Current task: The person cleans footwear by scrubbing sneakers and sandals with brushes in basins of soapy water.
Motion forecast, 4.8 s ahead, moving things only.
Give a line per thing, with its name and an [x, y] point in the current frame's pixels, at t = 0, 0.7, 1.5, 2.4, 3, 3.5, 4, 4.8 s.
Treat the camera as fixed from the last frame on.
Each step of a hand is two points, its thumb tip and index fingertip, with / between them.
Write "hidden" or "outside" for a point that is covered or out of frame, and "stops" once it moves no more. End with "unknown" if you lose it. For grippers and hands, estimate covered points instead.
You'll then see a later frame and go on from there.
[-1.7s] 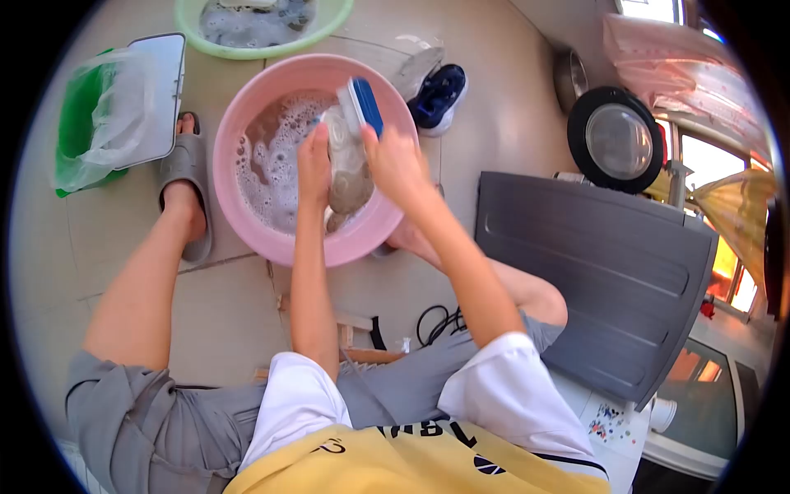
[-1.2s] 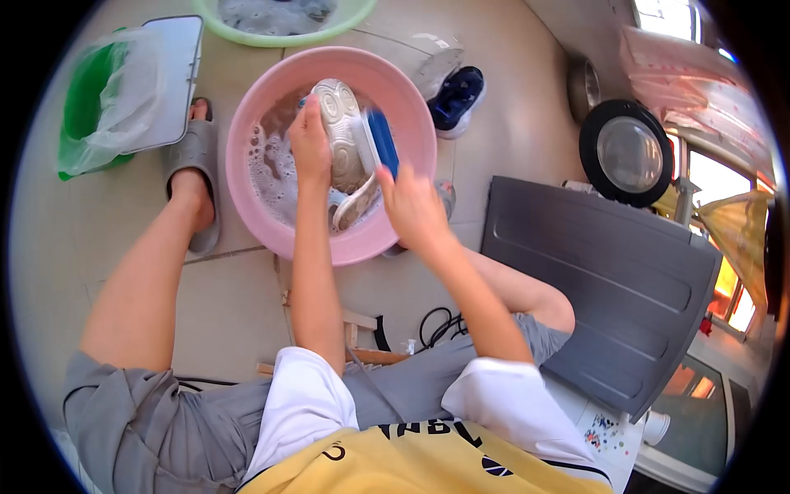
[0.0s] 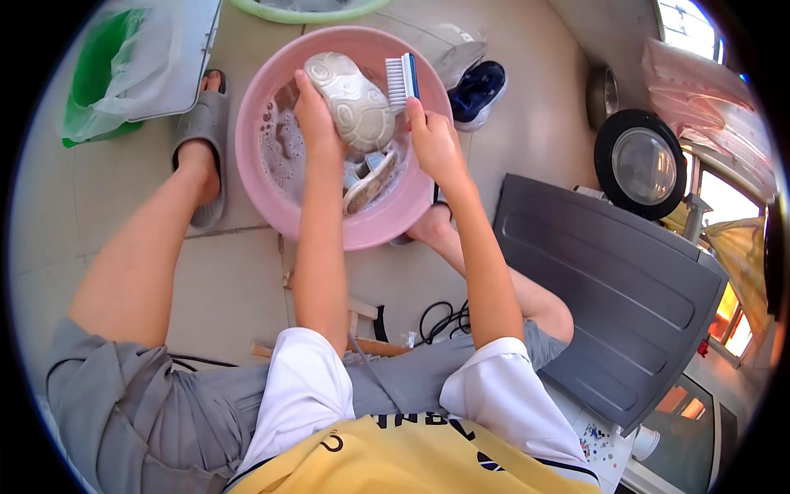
white and light-blue child's sandal: [349, 101] [361, 93] [328, 81] [331, 86] [338, 93] [347, 101] [373, 98] [353, 92]
blue and white scrub brush with handle: [405, 86] [412, 94] [366, 110] [383, 109] [391, 134] [389, 136] [411, 137] [392, 126]
left hand: [296, 73]/[331, 65] [340, 72]/[368, 70] [329, 56]/[307, 60] [333, 57]/[319, 55] [340, 64]/[332, 66] [352, 82]/[355, 83] [379, 74]/[376, 70] [350, 70]/[354, 70]
right hand: [409, 109]/[420, 129] [396, 111]/[396, 128] [375, 132]/[382, 88] [394, 148]/[405, 106] [399, 148]/[413, 113] [404, 160]/[417, 121] [417, 172]/[428, 133] [400, 158]/[418, 118]

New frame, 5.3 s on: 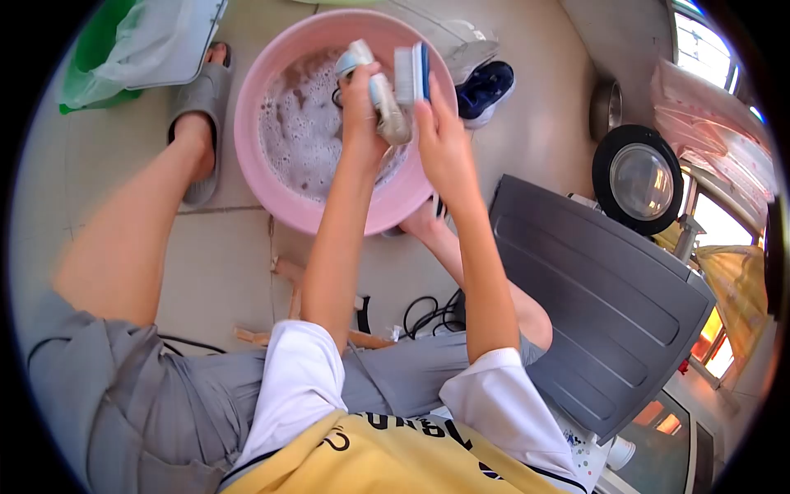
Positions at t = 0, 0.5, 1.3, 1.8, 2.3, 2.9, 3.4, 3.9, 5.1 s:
white and light-blue child's sandal: [377, 91] [377, 71] [381, 76] [371, 81] [381, 90] [403, 102] [558, 122] [438, 166] [397, 180]
blue and white scrub brush with handle: [415, 77] [395, 132] [421, 109] [413, 144] [413, 126] [450, 169] [620, 187] [495, 187] [451, 177]
left hand: [377, 69]/[375, 64] [358, 61]/[396, 56] [363, 39]/[346, 14] [347, 45]/[335, 29] [377, 63]/[349, 53] [403, 63]/[361, 52] [574, 96]/[498, 13] [319, 94]/[281, 80] [103, 68]/[103, 67]
right hand: [424, 112]/[439, 85] [391, 179]/[413, 132] [414, 160]/[437, 116] [410, 196]/[432, 146] [404, 176]/[430, 127] [451, 204]/[466, 168] [609, 197]/[588, 172] [483, 193]/[477, 189] [449, 195]/[443, 186]

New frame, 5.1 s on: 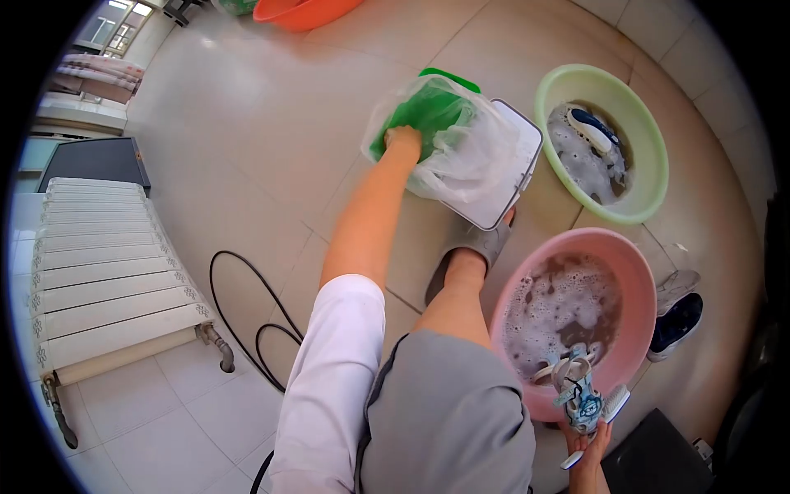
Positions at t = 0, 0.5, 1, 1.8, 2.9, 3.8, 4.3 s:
white and light-blue child's sandal: [578, 389] [589, 366] [585, 370] [586, 356] [553, 283] [560, 303] [562, 301]
blue and white scrub brush with handle: [614, 405] [624, 381] [623, 381] [624, 374] [591, 303] [592, 302] [592, 294]
clear plastic detergent scoop: hidden hidden hidden [427, 122] [601, 258] [620, 292] [623, 287]
left hand: [408, 149]/[407, 146] [417, 139]/[418, 140] [419, 134]/[418, 135] [409, 129]/[412, 123] [575, 242]/[579, 242] [600, 287]/[612, 291] [610, 284]/[619, 285]
right hand: [604, 419]/[605, 409] [614, 398]/[603, 393] [613, 399]/[607, 391] [610, 389]/[609, 380] [578, 319]/[578, 306] [584, 318]/[580, 294] [584, 315]/[578, 294]

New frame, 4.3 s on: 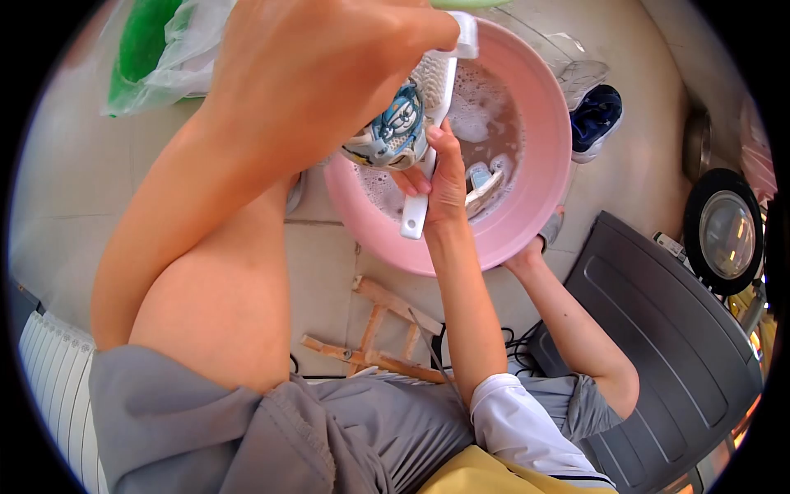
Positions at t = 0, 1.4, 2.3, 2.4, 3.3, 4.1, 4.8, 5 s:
white and light-blue child's sandal: [389, 121] [422, 101] [414, 163] [408, 177] [494, 146] [647, 290] [575, 332] [558, 261]
blue and white scrub brush with handle: [436, 91] [480, 111] [476, 167] [470, 163] [567, 113] [711, 239] [677, 322] [578, 406]
left hand: [424, 41]/[445, 34] [217, 47]/[211, 29] [463, 121]/[486, 141] [474, 131]/[492, 143] [475, 103]/[512, 91] [597, 332]/[695, 269] [596, 351]/[595, 246] [563, 251]/[592, 208]
right hand: [435, 126]/[416, 101] [484, 151]/[464, 148] [480, 175]/[467, 149] [475, 176]/[456, 147] [558, 158]/[547, 114] [689, 271]/[680, 243] [644, 366]/[647, 300] [559, 421]/[612, 380]

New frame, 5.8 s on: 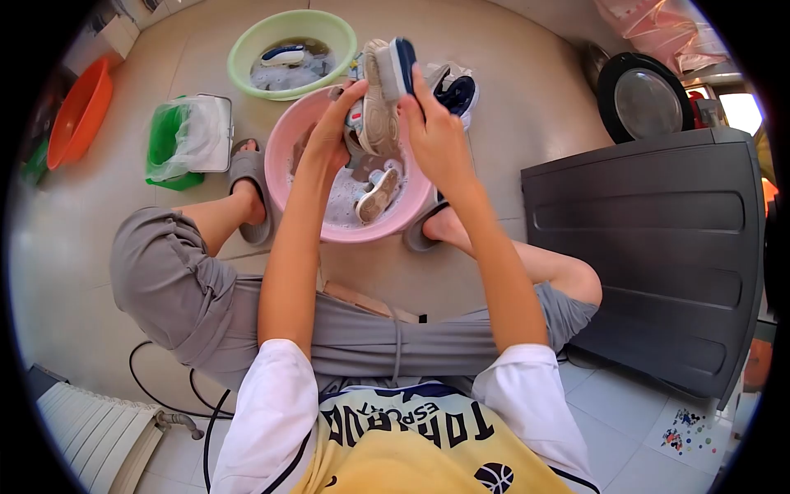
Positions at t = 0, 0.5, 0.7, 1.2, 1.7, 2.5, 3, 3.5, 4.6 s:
white and light-blue child's sandal: [375, 101] [367, 92] [391, 97] [391, 113] [372, 110] [348, 106] [349, 89] [348, 77] [358, 73]
blue and white scrub brush with handle: [397, 72] [396, 130] [424, 53] [417, 94] [437, 203] [361, 95] [372, 121] [373, 73] [382, 55]
left hand: [363, 84]/[370, 80] [362, 71]/[378, 74] [384, 78]/[390, 77] [372, 67]/[391, 69] [370, 91]/[395, 93] [335, 94]/[358, 91] [335, 84]/[348, 77] [346, 70]/[354, 62] [351, 55]/[351, 55]
right hand: [405, 98]/[418, 65] [404, 167]/[416, 129] [424, 91]/[435, 63] [419, 83]/[425, 62] [411, 105]/[419, 91] [375, 113]/[376, 84] [387, 144]/[396, 106] [388, 97]/[399, 61] [399, 100]/[407, 72]

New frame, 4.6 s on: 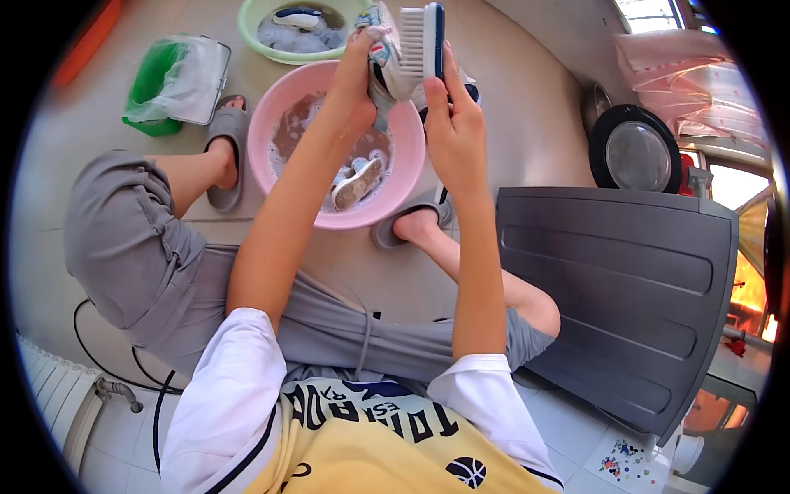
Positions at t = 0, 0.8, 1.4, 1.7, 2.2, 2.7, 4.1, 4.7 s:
white and light-blue child's sandal: [385, 54] [387, 65] [367, 44] [351, 31] [385, 70] [361, 32] [369, 38] [472, 76]
blue and white scrub brush with handle: [425, 44] [413, 57] [383, 75] [371, 56] [427, 9] [386, 61] [426, 56] [504, 91]
left hand: [385, 33]/[383, 32] [387, 45]/[396, 43] [356, 29]/[378, 26] [337, 29]/[374, 31] [368, 43]/[378, 41] [338, 22]/[364, 24] [373, 24]/[368, 20] [464, 70]/[454, 35]
right hand: [429, 100]/[443, 71] [409, 94]/[425, 61] [395, 100]/[416, 64] [385, 83]/[414, 37] [415, 60]/[436, 34] [395, 93]/[425, 52] [411, 96]/[434, 78] [460, 125]/[491, 100]

